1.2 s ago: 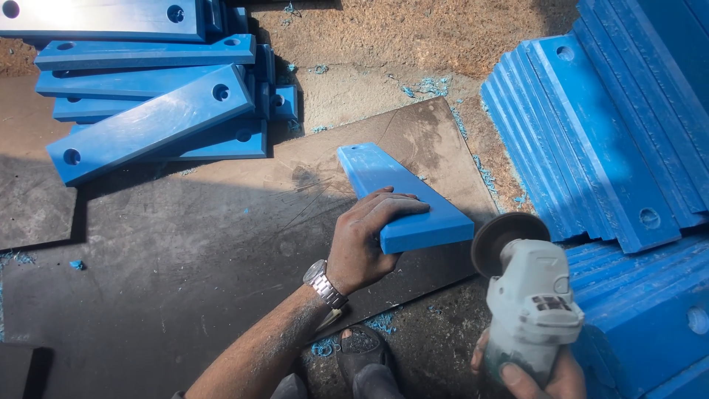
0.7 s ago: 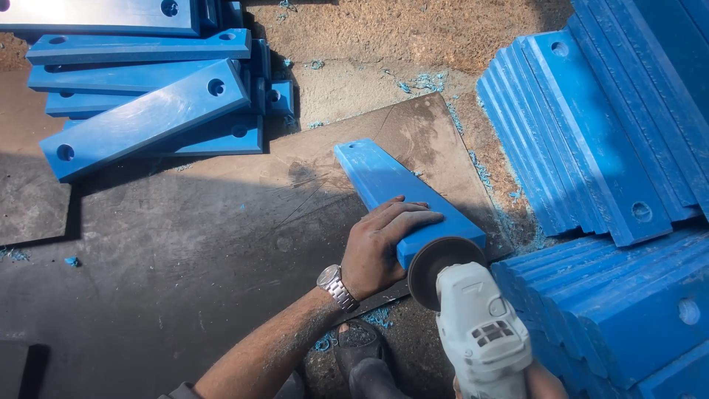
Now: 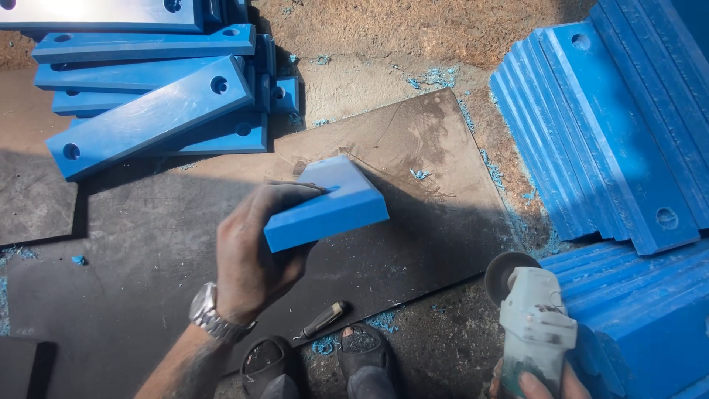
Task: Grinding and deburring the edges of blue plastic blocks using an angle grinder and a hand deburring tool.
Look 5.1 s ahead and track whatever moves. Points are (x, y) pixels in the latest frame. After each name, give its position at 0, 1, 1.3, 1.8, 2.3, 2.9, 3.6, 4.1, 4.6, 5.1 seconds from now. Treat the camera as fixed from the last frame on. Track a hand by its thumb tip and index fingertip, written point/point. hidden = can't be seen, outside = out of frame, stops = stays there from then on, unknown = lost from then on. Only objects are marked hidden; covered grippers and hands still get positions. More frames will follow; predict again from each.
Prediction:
blue plastic block: (330, 202) (301, 275) (324, 263) (339, 260) (338, 262) (336, 261) (331, 263) (333, 260) (327, 258) (324, 259)
gray angle grinder: (534, 330) (458, 303) (460, 296) (472, 272) (413, 278) (472, 273) (345, 300) (400, 289) (258, 316) (301, 303)
left hand: (318, 230)/(314, 194) (239, 305)/(243, 287) (248, 295)/(251, 274) (264, 291)/(268, 267) (265, 293)/(269, 267) (262, 291)/(266, 269) (238, 298)/(246, 274) (232, 296)/(230, 271) stops
right hand: (528, 367)/(532, 323) (445, 324)/(453, 297) (446, 314)/(454, 296) (456, 284)/(464, 271) (398, 297)/(415, 274) (452, 282)/(462, 271) (333, 323)/(351, 292) (385, 306)/(392, 293) (252, 341)/(268, 304) (288, 331)/(304, 303)

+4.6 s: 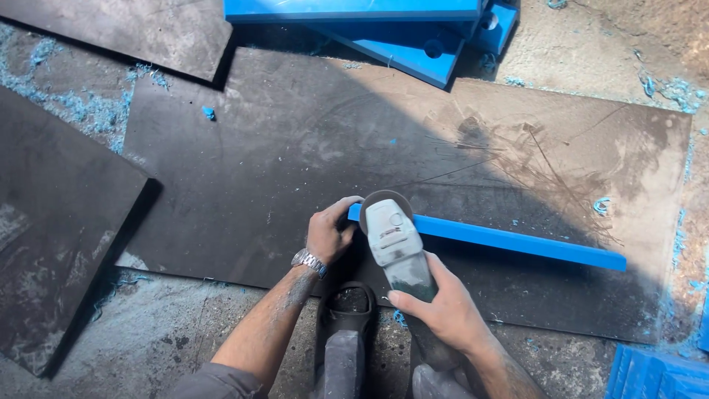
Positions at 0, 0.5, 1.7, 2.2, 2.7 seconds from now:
gray angle grinder: (404, 269) (448, 275) (402, 273) (441, 288) (645, 349)
right hand: (399, 297)/(411, 258) (433, 300)/(443, 271) (394, 291)/(400, 269) (438, 306)/(432, 275) (652, 349)/(627, 335)

